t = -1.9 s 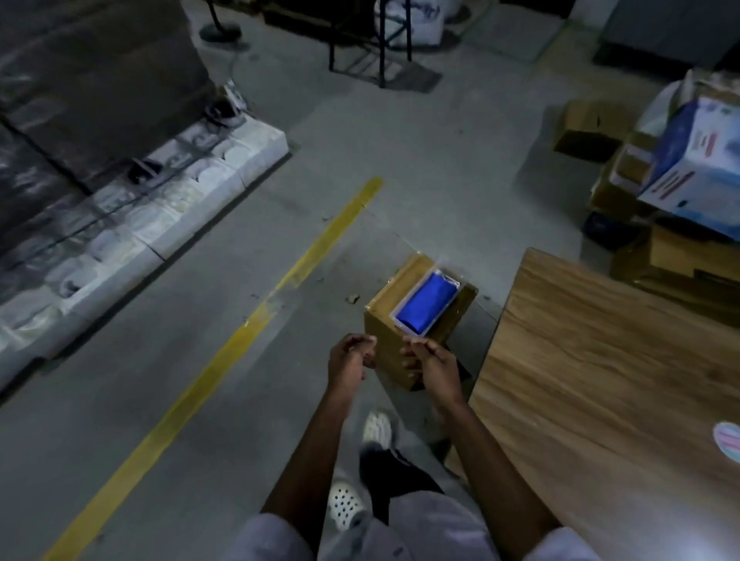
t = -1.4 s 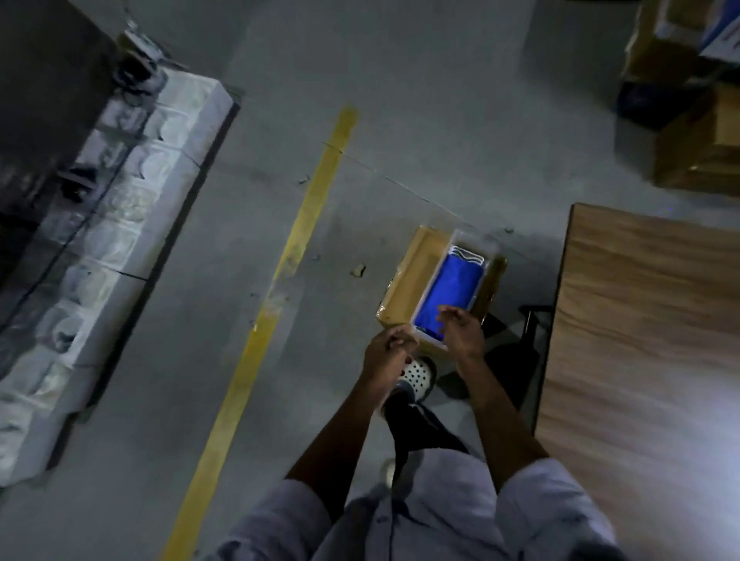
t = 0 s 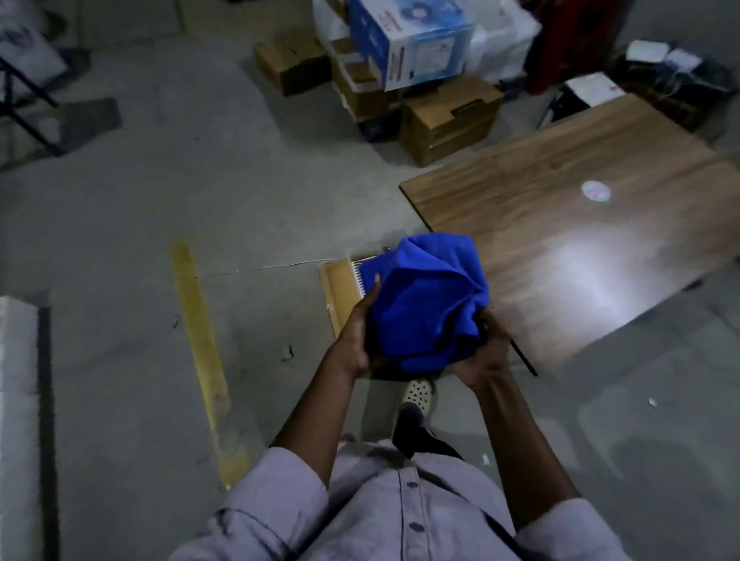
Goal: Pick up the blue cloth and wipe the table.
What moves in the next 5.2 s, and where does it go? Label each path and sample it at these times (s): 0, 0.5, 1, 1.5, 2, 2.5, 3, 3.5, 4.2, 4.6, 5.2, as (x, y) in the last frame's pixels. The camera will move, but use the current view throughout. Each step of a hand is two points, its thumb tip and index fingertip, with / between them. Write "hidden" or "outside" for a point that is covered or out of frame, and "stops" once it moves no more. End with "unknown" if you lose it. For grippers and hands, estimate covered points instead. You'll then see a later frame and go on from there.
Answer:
blue cloth: (427, 303) (536, 368) (695, 422) (723, 377) outside outside outside outside outside (738, 220) (729, 208)
left hand: (389, 276)/(413, 295) (561, 372)/(556, 366) outside/(716, 409) outside outside outside outside outside outside/(722, 216) (731, 213)/(717, 210) (722, 212)/(699, 204)
right hand: (472, 312)/(456, 300) (633, 378)/(605, 368) outside outside outside outside outside outside outside outside/(734, 194) (735, 196)/(726, 179)

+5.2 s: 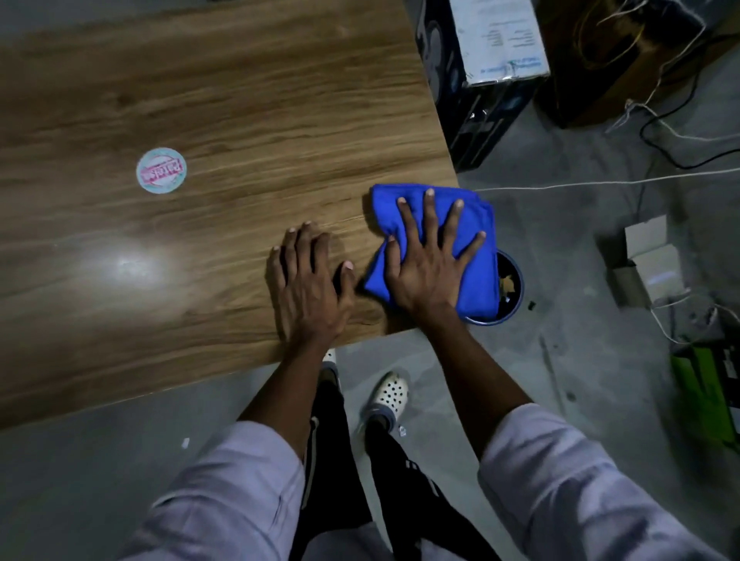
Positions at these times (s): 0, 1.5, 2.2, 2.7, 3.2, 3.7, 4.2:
blue cloth: (434, 250) (392, 246) (413, 255) (400, 259) (403, 253) (400, 261) (392, 234)
left hand: (343, 265)/(323, 239) (324, 262)/(308, 225) (327, 260)/(313, 224) (325, 265)/(312, 231) stops
right hand: (393, 239)/(407, 203) (345, 258)/(355, 213) (366, 267)/(375, 222) (352, 271)/(355, 228) (349, 255)/(356, 210) (350, 262)/(355, 221) (341, 233)/(352, 192)

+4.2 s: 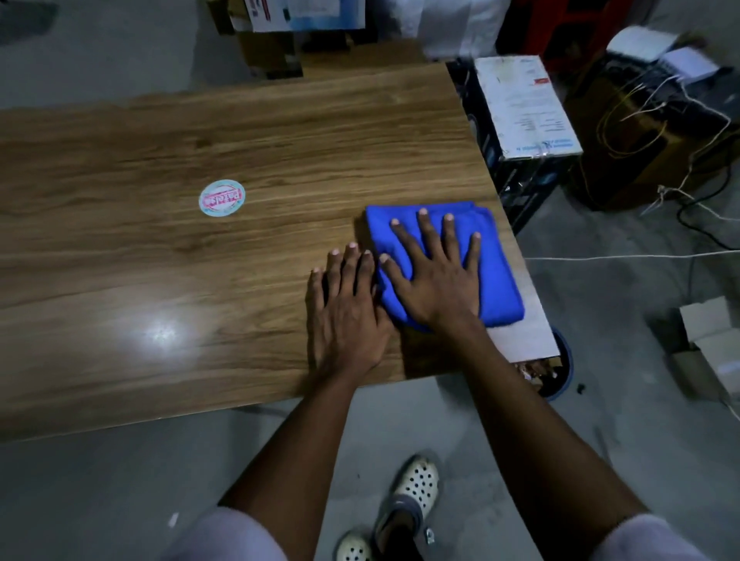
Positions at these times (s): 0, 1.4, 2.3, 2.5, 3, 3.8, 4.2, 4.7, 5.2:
blue cloth: (443, 265) (489, 224) (450, 232) (468, 195) (465, 178) (409, 137) (438, 113) (446, 112) (417, 98)
left hand: (373, 293)/(362, 256) (363, 210)/(350, 179) (355, 210)/(345, 178) (357, 209)/(345, 176) (355, 197)/(345, 168) (347, 146)/(339, 119) (348, 147)/(341, 116) (345, 114)/(336, 93) (342, 112)/(331, 89)
right hand: (389, 259)/(402, 223) (441, 214)/(455, 185) (404, 235)/(412, 200) (423, 183)/(440, 158) (421, 169)/(438, 146) (368, 132)/(380, 109) (399, 101)/(417, 83) (406, 104)/(423, 83) (384, 111)/(381, 90)

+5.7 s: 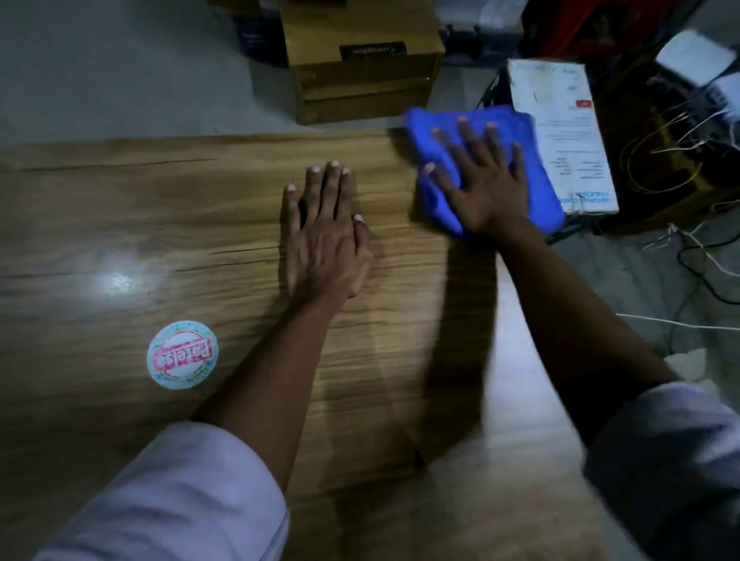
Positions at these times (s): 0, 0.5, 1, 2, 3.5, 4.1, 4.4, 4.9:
blue cloth: (483, 174) (476, 220) (453, 247) (444, 316) (491, 393) (527, 421) (525, 357) (553, 453)
left hand: (357, 216)/(342, 169) (357, 212)/(340, 169) (358, 211)/(341, 176) (351, 294)/(329, 251) (351, 424)/(333, 367) (358, 455)/(335, 397) stops
right hand: (434, 167)/(444, 128) (418, 214)/(436, 170) (400, 270)/(396, 220) (386, 351)/(376, 294) (436, 431)/(422, 369) (456, 437)/(459, 374) (470, 344)/(494, 296) (480, 459)/(490, 397)

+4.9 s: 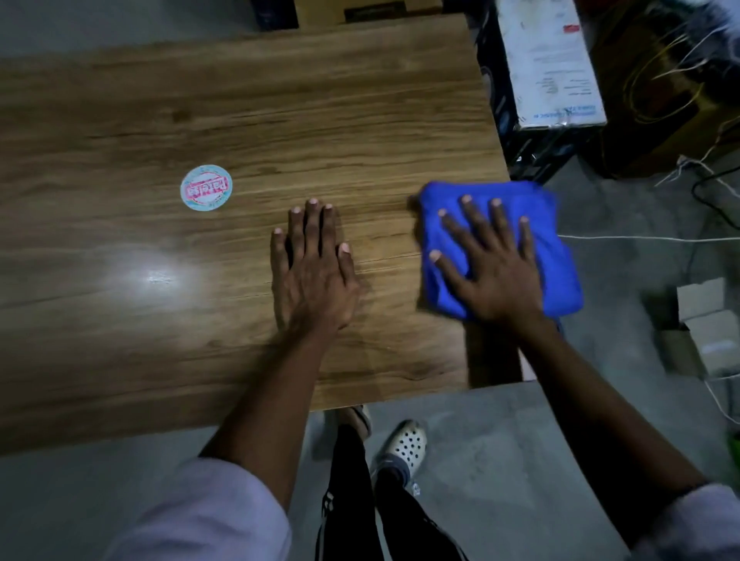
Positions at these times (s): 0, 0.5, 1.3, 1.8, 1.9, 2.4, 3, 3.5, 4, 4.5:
blue cloth: (498, 249) (435, 322) (398, 322) (412, 278) (377, 299) (434, 259) (459, 260) (449, 302) (407, 338) (391, 286)
left hand: (338, 247)/(321, 208) (337, 249)/(321, 211) (281, 278)/(274, 240) stops
right hand: (439, 259)/(448, 214) (367, 341)/(374, 292) (338, 347)/(343, 298) (346, 279)/(372, 233) (308, 312)/(328, 261) (375, 252)/(404, 216) (402, 253)/(431, 217) (391, 307)/(412, 265) (349, 351)/(364, 304) (336, 288)/(356, 247)

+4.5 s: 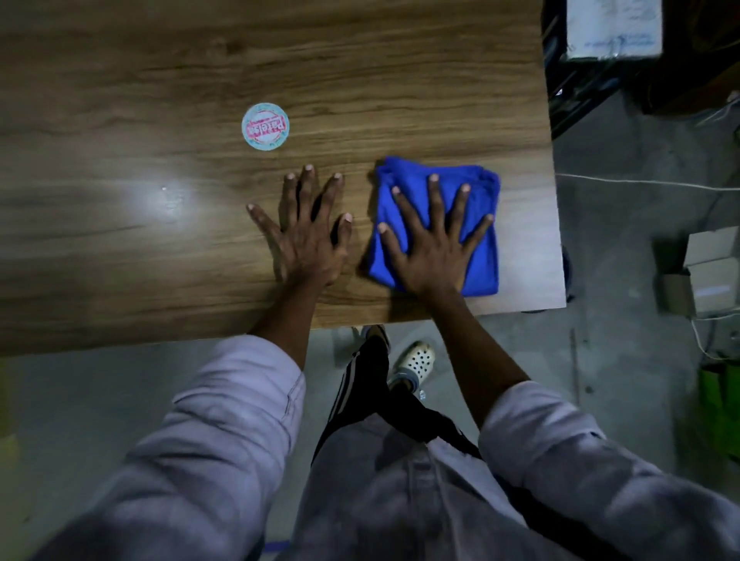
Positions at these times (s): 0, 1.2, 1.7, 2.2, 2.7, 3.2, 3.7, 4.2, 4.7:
blue cloth: (435, 228) (471, 207) (475, 213) (429, 247) (453, 220) (393, 172) (429, 118) (435, 225) (400, 241)
left hand: (342, 217)/(331, 177) (343, 215)/(330, 176) (343, 213)/(331, 173) (337, 213)/(331, 174) (338, 212)/(325, 174) (339, 220)/(313, 175) (337, 214)/(319, 173) (321, 169)/(311, 132) (320, 170)/(311, 132)
right hand: (388, 228)/(405, 191) (425, 195)/(456, 165) (430, 207)/(457, 175) (379, 257)/(399, 216) (400, 230)/(424, 188) (337, 184)/(355, 143) (365, 122)/(397, 86) (376, 238)/(398, 195) (346, 261)/(357, 215)

